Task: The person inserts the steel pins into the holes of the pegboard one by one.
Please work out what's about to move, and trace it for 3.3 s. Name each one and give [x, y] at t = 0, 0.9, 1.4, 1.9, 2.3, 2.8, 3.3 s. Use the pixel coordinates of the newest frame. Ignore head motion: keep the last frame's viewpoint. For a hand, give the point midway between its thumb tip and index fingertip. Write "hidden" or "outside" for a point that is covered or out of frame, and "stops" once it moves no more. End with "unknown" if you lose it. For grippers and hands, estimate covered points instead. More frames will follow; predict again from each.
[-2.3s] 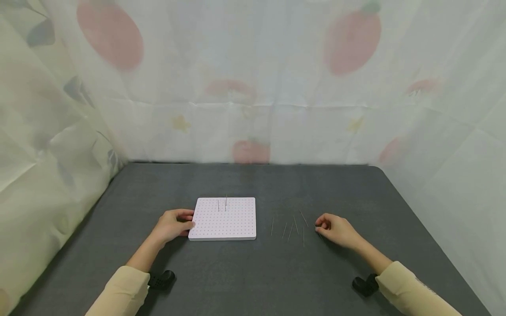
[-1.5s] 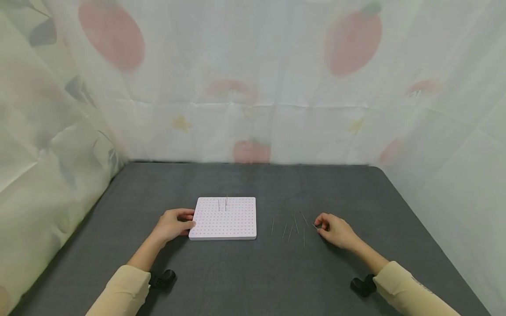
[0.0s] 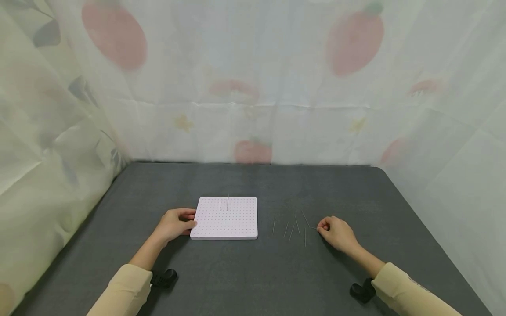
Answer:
thin steel pin: [316, 229] [314, 221] [304, 213] [292, 208] [283, 204] [270, 204] [256, 204]
right hand: [314, 231] [311, 222] [302, 213] [288, 207] [279, 204] [267, 203] [252, 200]

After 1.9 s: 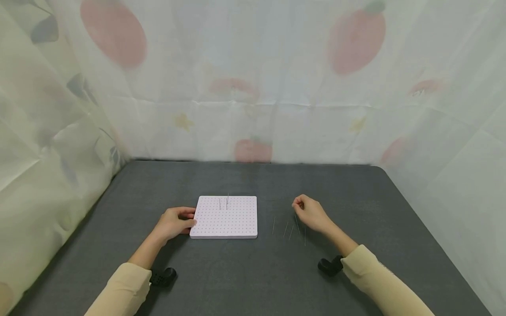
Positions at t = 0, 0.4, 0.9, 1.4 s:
thin steel pin: [292, 207] [283, 204] [270, 203] [256, 203]
right hand: [288, 206] [279, 203] [267, 202] [252, 199]

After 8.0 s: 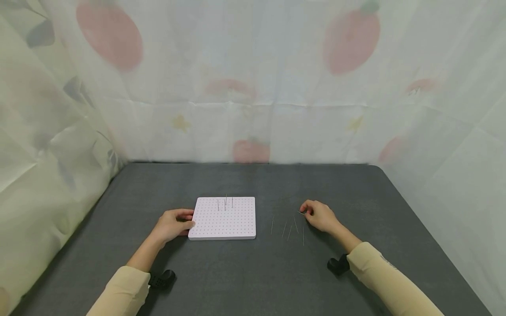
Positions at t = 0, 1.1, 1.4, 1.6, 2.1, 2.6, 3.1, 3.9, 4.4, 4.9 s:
thin steel pin: [301, 214] [302, 214] [303, 215] [303, 214] [299, 208] [288, 203] [274, 204] [249, 209] [236, 212] [223, 212]
right hand: [299, 215] [300, 216] [301, 217] [301, 216] [298, 209] [284, 204] [271, 202] [245, 207] [232, 209] [219, 210]

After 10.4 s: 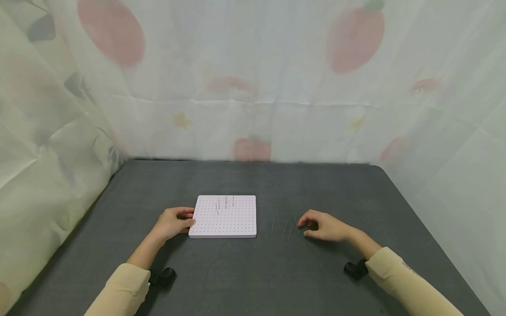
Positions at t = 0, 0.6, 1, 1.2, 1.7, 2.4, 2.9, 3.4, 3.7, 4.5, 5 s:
thin steel pin: [304, 236] [304, 235] [303, 234] [303, 233] [302, 233] [300, 235] [300, 235] [296, 228] [292, 223] [280, 217] [271, 215]
right hand: [296, 232] [297, 235] [299, 234] [299, 234] [299, 235] [297, 236] [298, 236] [294, 228] [288, 223] [276, 216] [265, 211]

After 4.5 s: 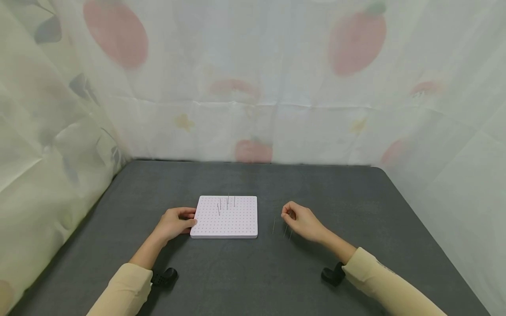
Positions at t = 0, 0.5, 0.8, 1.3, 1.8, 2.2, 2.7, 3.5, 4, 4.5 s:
thin steel pin: [281, 218] [272, 215] [266, 214] [253, 213] [241, 211] [234, 211] stops
right hand: [277, 217] [267, 212] [261, 210] [248, 208] [236, 206] [229, 207] [227, 209] [225, 211] [229, 209] [239, 208]

